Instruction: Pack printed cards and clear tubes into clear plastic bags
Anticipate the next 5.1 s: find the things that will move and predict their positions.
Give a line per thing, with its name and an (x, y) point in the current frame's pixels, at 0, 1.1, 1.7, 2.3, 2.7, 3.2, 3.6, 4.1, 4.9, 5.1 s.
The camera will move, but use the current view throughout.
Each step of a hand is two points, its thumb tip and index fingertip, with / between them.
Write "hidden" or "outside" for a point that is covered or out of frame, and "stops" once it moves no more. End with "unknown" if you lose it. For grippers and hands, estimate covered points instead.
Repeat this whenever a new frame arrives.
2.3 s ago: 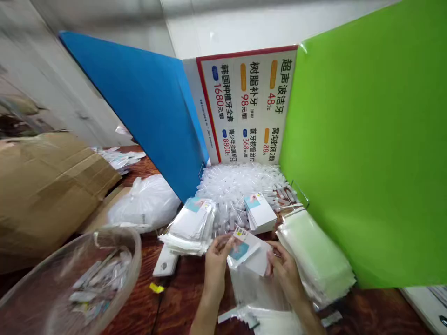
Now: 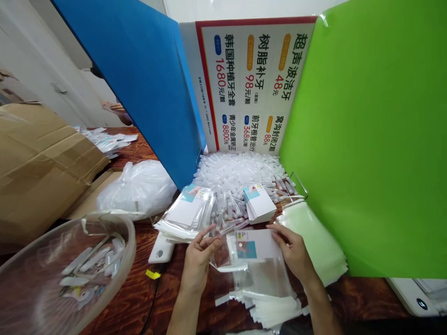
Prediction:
white and teal printed card: (256, 244) (190, 207) (187, 205) (189, 205) (189, 205) (189, 205) (189, 205) (189, 205) hidden hidden
clear plastic bag: (227, 249) (189, 211) (186, 209) (187, 209) (187, 209) (187, 209) (187, 209) (187, 209) hidden hidden
white and teal printed card: (259, 200) (259, 200) (258, 200) (264, 205) (276, 235) (259, 267) (252, 243) (226, 228) (187, 205) (187, 205)
clear plastic bag: hidden hidden (242, 263) (244, 263) (242, 258) (231, 237) (237, 244) (229, 227) (186, 209) (186, 209)
left hand: (220, 239)/(213, 225) (181, 208)/(176, 204) (177, 203)/(175, 203) (248, 257)/(242, 242) (233, 246)/(233, 248) (216, 231)/(213, 232) (226, 235)/(224, 233) unknown
right hand: (272, 234)/(267, 228) (264, 207)/(262, 200) (264, 206)/(271, 202) (279, 209)/(277, 203) (297, 235)/(293, 230) (274, 247)/(267, 245) (272, 235)/(267, 230) (263, 235)/(261, 223) (268, 205)/(271, 202) (276, 206)/(274, 203)

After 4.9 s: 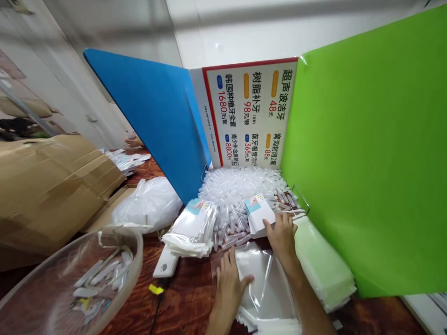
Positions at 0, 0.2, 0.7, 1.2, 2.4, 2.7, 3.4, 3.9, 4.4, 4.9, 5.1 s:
white and teal printed card: (260, 211) (263, 213) (258, 282) (234, 245) (189, 219) (189, 219) (189, 219) (189, 219) hidden hidden hidden
clear plastic bag: (248, 274) (242, 276) (223, 245) (239, 248) (188, 223) (188, 223) (188, 223) (188, 223) hidden hidden hidden
white and teal printed card: hidden hidden (258, 213) (258, 213) (260, 211) (262, 232) (247, 248) (221, 238) (193, 219) stops
clear plastic bag: hidden hidden hidden hidden (245, 277) (238, 270) (241, 249) (227, 242) (192, 223) stops
clear plastic bag: hidden hidden hidden hidden hidden hidden hidden hidden (246, 281) (246, 281) (243, 272)
left hand: (243, 267)/(234, 247) (234, 266)/(232, 255) (221, 244)/(217, 253) (239, 250)/(237, 246) (248, 272)/(244, 257) (233, 259)/(233, 265) (230, 244)/(232, 240) (225, 243)/(219, 234) (190, 214)/(184, 213) (256, 277)/(247, 260) (242, 266)/(237, 253)
right hand: (267, 218)/(271, 215) (274, 218)/(273, 215) (272, 261)/(263, 256) (258, 255)/(259, 235) (269, 220)/(274, 215) (280, 231)/(278, 226) (268, 246)/(265, 242) (252, 245)/(251, 236) (270, 218)/(267, 214) (266, 218)/(270, 212) (275, 220)/(273, 214)

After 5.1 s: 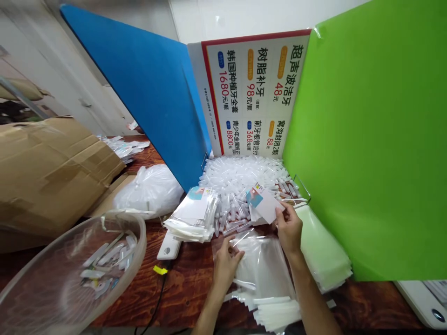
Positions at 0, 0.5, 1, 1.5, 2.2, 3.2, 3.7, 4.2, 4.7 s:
white and teal printed card: (265, 202) (257, 254) (232, 227) (197, 205) (194, 205) (194, 205) hidden hidden hidden
clear plastic bag: (244, 256) (229, 236) (236, 229) (196, 209) (193, 209) (193, 209) hidden hidden hidden
white and teal printed card: hidden (261, 202) (261, 202) (261, 202) (266, 200) (233, 228) (195, 204) (192, 207) (192, 207)
clear plastic bag: hidden hidden hidden (246, 265) (245, 258) (236, 229) (195, 209) (190, 211) (190, 211)
left hand: (244, 250)/(238, 238) (216, 227)/(216, 226) unknown
right hand: (278, 208)/(276, 203) (273, 240)/(268, 236) (255, 230)/(251, 219) (267, 207)/(266, 201) (278, 205)/(275, 197) (257, 229)/(253, 215) (262, 214)/(258, 206) (265, 209)/(272, 205) (268, 207)/(274, 203)

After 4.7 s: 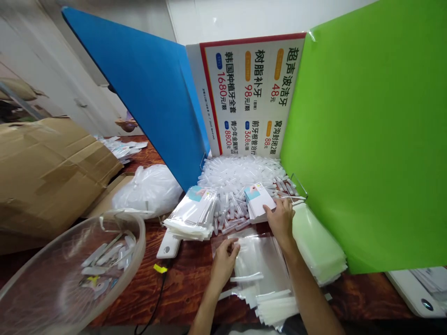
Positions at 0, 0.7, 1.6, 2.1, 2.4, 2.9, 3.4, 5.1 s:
white and teal printed card: (259, 199) (262, 197) (255, 245) (237, 228) (200, 211) (198, 204) (192, 205) (192, 205)
clear plastic bag: (244, 259) (242, 251) (227, 239) (240, 230) (205, 216) (197, 208) (190, 209) (190, 209)
clear plastic bag: hidden hidden hidden hidden hidden (243, 261) (245, 257) (228, 229)
left hand: (238, 244)/(239, 240) (233, 235)/(233, 241) (213, 225)/(212, 226) (238, 236)/(237, 236) (204, 219)/(198, 223) (197, 204)/(197, 206) (240, 248)/(237, 234) unknown
right hand: (266, 205)/(272, 201) (272, 201)/(276, 199) (270, 229)/(264, 227) (259, 228)/(256, 219) (270, 215)/(267, 208) (267, 207)/(275, 204) (277, 205)/(276, 202) (253, 231)/(254, 222)

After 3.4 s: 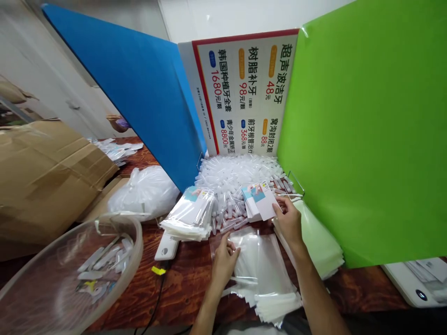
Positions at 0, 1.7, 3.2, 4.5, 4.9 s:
white and teal printed card: (264, 200) hidden (188, 204) (188, 204) hidden
clear plastic bag: (243, 256) (225, 228) (187, 207) (187, 207) hidden
white and teal printed card: hidden (257, 200) (265, 233) (232, 228) (194, 205)
clear plastic bag: hidden hidden (233, 240) (236, 232) (193, 210)
right hand: (274, 203)/(273, 200) (250, 230)/(251, 221) (281, 231)/(276, 224) (257, 231)/(257, 224) (261, 215)/(259, 212)

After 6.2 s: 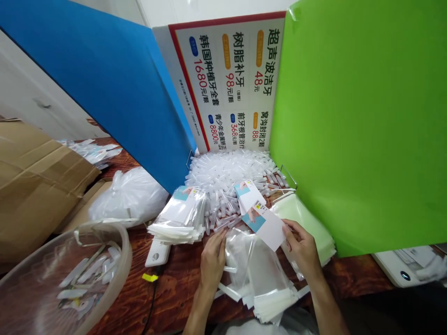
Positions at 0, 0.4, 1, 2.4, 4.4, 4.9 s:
white and teal printed card: (265, 224) (261, 261) (226, 243) (176, 209) (176, 209) hidden
clear plastic bag: (236, 253) (225, 250) (231, 245) (175, 213) (175, 213) hidden
white and teal printed card: (249, 194) (249, 194) (249, 194) (250, 195) (227, 235) (176, 203)
clear plastic bag: hidden hidden hidden (229, 257) (232, 241) (175, 208)
left hand: (229, 239)/(229, 232) (213, 236)/(210, 236) (235, 250)/(231, 250) (217, 249)/(220, 244) unknown
right hand: (284, 226)/(279, 222) (273, 247)/(264, 248) (255, 241)/(256, 221) (259, 202)/(263, 192) (243, 247)/(248, 249) (250, 207)/(250, 210)

